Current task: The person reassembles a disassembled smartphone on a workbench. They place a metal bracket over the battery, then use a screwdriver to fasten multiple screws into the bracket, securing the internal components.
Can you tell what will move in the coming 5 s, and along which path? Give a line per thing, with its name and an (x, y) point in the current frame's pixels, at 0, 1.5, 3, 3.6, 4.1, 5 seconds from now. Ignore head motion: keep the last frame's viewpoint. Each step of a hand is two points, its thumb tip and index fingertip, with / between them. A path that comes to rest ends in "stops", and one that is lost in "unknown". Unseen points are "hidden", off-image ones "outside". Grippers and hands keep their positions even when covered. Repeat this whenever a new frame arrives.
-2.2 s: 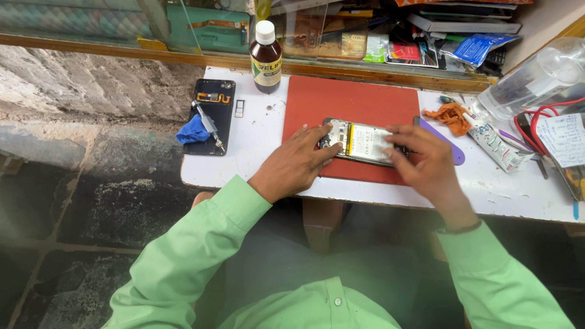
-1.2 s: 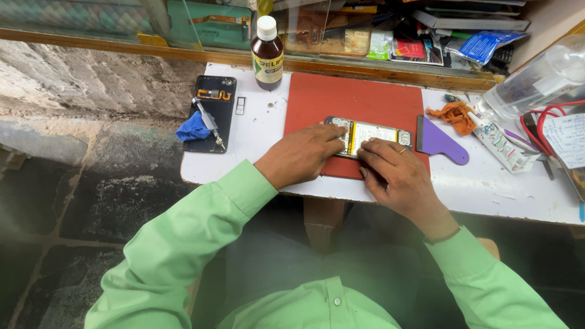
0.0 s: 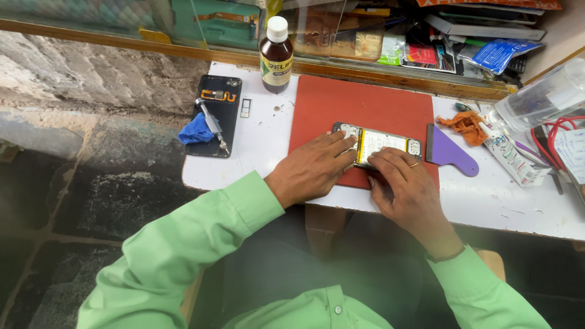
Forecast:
handwritten paper slip: (572, 154) (572, 154) (572, 154) (575, 143) outside outside
white glue tube: (510, 157) (508, 153) (480, 151) stops
red cable: (552, 139) (552, 139) (552, 139) (552, 139) outside (583, 125)
left hand: (346, 168)/(354, 152) (285, 186)/(281, 180) (312, 165)/(306, 160) stops
right hand: (374, 180)/(372, 160) (501, 160)/(516, 147) (469, 160)/(482, 137) (549, 161)/outside outside outside

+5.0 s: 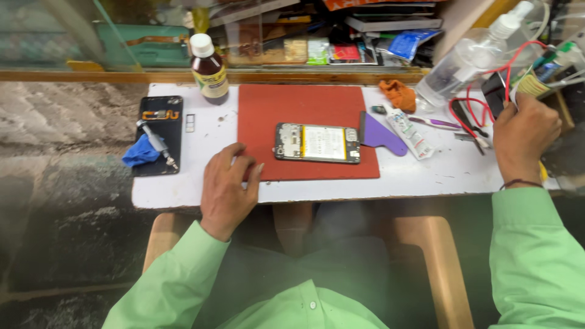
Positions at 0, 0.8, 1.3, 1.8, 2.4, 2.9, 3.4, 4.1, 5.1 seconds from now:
grey precision screwdriver: (156, 143) (147, 143) (155, 135) (308, 105) (315, 97) (321, 105) (334, 166) (373, 125) (416, 121)
handwritten paper slip: (515, 97) (475, 118) stops
purple plastic scraper: (380, 134) (380, 134) (380, 134) (380, 134) (380, 134) (380, 134) (380, 134) hidden (396, 126)
red cable: (484, 99) (449, 114) stops
left hand: (259, 166)/(251, 164) (164, 135)/(145, 154) (164, 134)/(152, 151) (298, 115)/(286, 130) (292, 105)/(295, 99) (275, 103)/(272, 101) (280, 108)/(275, 108) (276, 105)/(270, 108) (281, 113)/(270, 115)
right hand: (512, 114)/(515, 113) (463, 134)/(484, 120) (364, 167)/(368, 153) (304, 105)/(300, 91) (321, 96)/(319, 78) (322, 116)/(314, 101) (326, 129)/(326, 124) (369, 104)/(361, 117) (409, 127)/(410, 108)

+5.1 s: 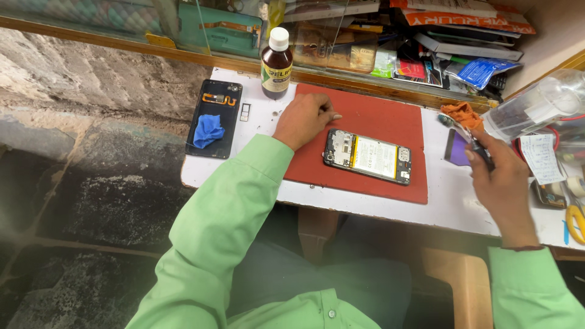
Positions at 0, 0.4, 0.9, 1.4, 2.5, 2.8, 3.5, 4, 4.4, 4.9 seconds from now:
grey precision screwdriver: (477, 148) (364, 106) (364, 106) (384, 110) (373, 121) (369, 124) (374, 119) (374, 121) (381, 120) (382, 117)
left hand: (339, 116)/(327, 116) (342, 110)/(334, 113) (334, 112)/(326, 112) (330, 95)/(322, 109) (324, 93)/(319, 94) (326, 92)/(323, 93) (341, 98)/(347, 104) (349, 108)/(345, 110) stops
right hand: (468, 153)/(473, 134) (348, 116)/(347, 104) (351, 114)/(351, 111) (369, 117)/(373, 116) (364, 126)/(367, 113) (359, 128)/(358, 117) (376, 123)/(374, 111) (374, 124)/(373, 112) (375, 123)/(378, 110) (378, 121)/(381, 109)

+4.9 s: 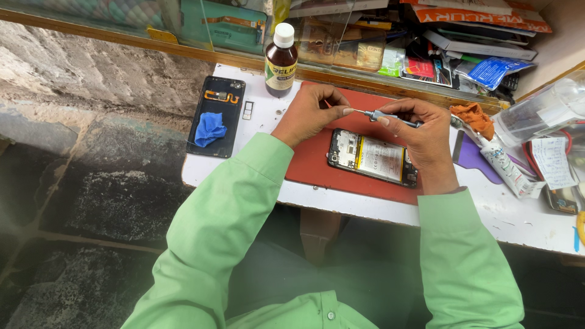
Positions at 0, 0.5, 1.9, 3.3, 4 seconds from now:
grey precision screwdriver: (388, 118) (391, 112) (427, 158) (381, 157) (370, 154)
left hand: (350, 111)/(345, 110) (349, 110)/(343, 109) (343, 175)/(345, 135) (335, 175)/(343, 166) (333, 175)/(343, 166)
right hand: (383, 121)/(386, 109) (389, 112)/(395, 99) (423, 164)/(436, 144) (374, 163)/(382, 152) (362, 159)/(361, 148)

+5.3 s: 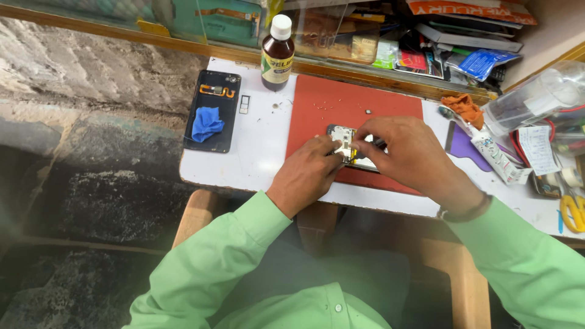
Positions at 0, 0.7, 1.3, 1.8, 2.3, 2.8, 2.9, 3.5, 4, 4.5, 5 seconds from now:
grey precision screwdriver: (367, 143) (365, 142) (358, 147) (484, 148) (495, 177) (485, 178) (486, 180) (480, 177) (434, 163) (392, 158) (390, 157)
left hand: (336, 166)/(344, 159) (336, 165)/(343, 160) (338, 167)/(344, 157) (341, 109)/(337, 102) (342, 98)/(332, 95) (341, 91)/(332, 94) (346, 100)/(333, 98) (345, 100)/(335, 101) (346, 141)/(338, 127) stops
right hand: (359, 147)/(360, 136) (360, 145)/(364, 136) (357, 153)/(349, 140) (481, 143)/(497, 137) (500, 180)/(516, 177) (490, 181)/(504, 178) (490, 181)/(504, 178) (484, 180)/(499, 178) (438, 165)/(452, 156) (395, 160)/(406, 150) (394, 157)/(400, 146)

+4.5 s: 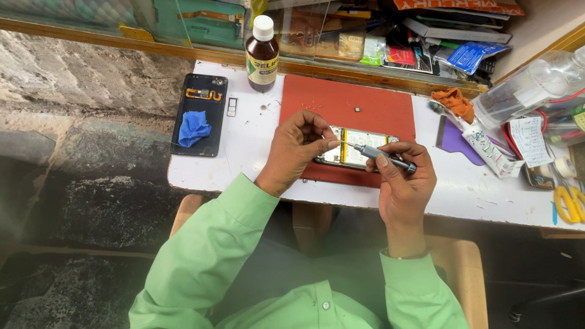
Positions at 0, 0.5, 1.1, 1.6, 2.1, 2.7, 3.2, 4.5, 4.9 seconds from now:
grey precision screwdriver: (380, 156) (378, 156) (395, 119) (372, 112) (360, 109) (348, 106) (353, 106) (351, 106) (356, 101)
left hand: (334, 142)/(325, 129) (335, 142)/(326, 131) (323, 123)/(321, 122) (321, 122)/(319, 120) (321, 120)/(320, 119) (336, 151)/(334, 131) (338, 152)/(336, 130) (335, 157)/(325, 120) (334, 157)/(326, 120)
right hand: (383, 158)/(394, 147) (381, 155)/(388, 144) (386, 122)/(396, 104) (364, 117)/(372, 99) (351, 109)/(357, 97) (334, 123)/(331, 93) (342, 104)/(349, 93) (340, 102)/(345, 89) (345, 113)/(343, 86)

